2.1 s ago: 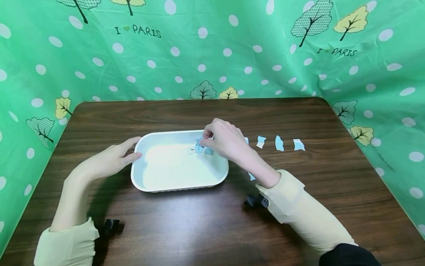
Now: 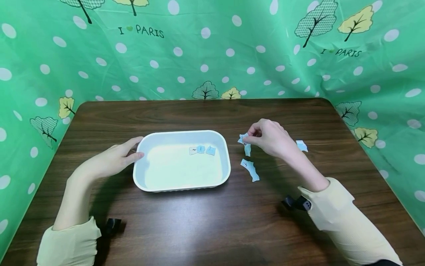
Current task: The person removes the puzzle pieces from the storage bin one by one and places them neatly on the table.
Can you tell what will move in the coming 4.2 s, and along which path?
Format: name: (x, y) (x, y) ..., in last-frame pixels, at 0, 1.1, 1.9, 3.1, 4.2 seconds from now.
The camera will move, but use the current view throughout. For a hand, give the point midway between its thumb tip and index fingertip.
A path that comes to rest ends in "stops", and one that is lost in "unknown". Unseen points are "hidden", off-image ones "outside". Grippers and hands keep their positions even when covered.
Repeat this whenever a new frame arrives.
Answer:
star-shaped light blue paper puzzle piece: (243, 139) (261, 147) (266, 159) (267, 164) (266, 164)
right hand: (253, 141) (271, 148) (275, 162) (277, 166) (272, 154)

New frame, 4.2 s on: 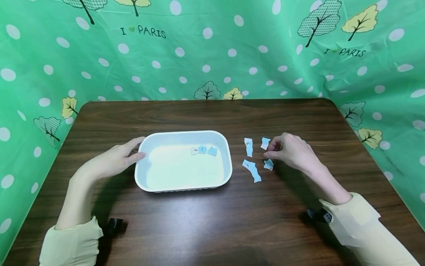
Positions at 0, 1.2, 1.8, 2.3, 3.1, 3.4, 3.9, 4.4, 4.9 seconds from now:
right hand: (274, 155) (235, 142) (214, 146) (207, 150) (203, 152) (203, 153) stops

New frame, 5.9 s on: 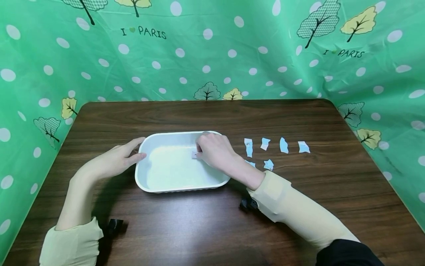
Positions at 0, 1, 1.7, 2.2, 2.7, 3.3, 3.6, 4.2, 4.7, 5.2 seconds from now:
long blue and white paper puzzle piece: (197, 154) (202, 149) (220, 148) (237, 144) (251, 146) (269, 151) (276, 154) (283, 162) (284, 165) (284, 165)
right hand: (204, 155) (211, 150) (228, 147) (244, 144) (260, 146) (278, 149) (284, 153) (291, 162) (293, 165) (293, 165)

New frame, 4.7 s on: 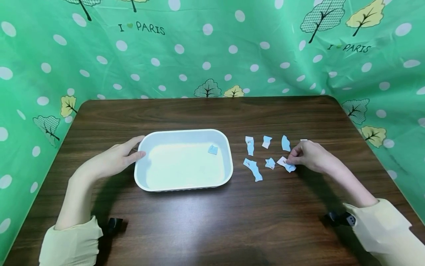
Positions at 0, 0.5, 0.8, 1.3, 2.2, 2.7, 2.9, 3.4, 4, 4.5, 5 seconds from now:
right hand: (295, 164) (295, 164) (295, 164) (296, 164) (295, 155) (279, 146) (271, 145) (248, 142) (220, 144) (214, 150) (219, 148)

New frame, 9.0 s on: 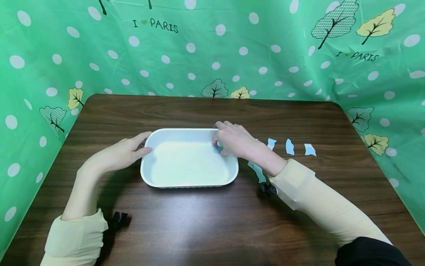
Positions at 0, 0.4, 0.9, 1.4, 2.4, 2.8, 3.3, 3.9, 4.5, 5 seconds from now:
small squarish light blue paper puzzle piece: (218, 149) (218, 148) (218, 149) (218, 150) (218, 149) (217, 148) (218, 146) (231, 140) (259, 144) (296, 152)
right hand: (225, 150) (224, 150) (225, 151) (226, 151) (225, 149) (225, 149) (226, 148) (237, 143) (267, 146) (305, 155)

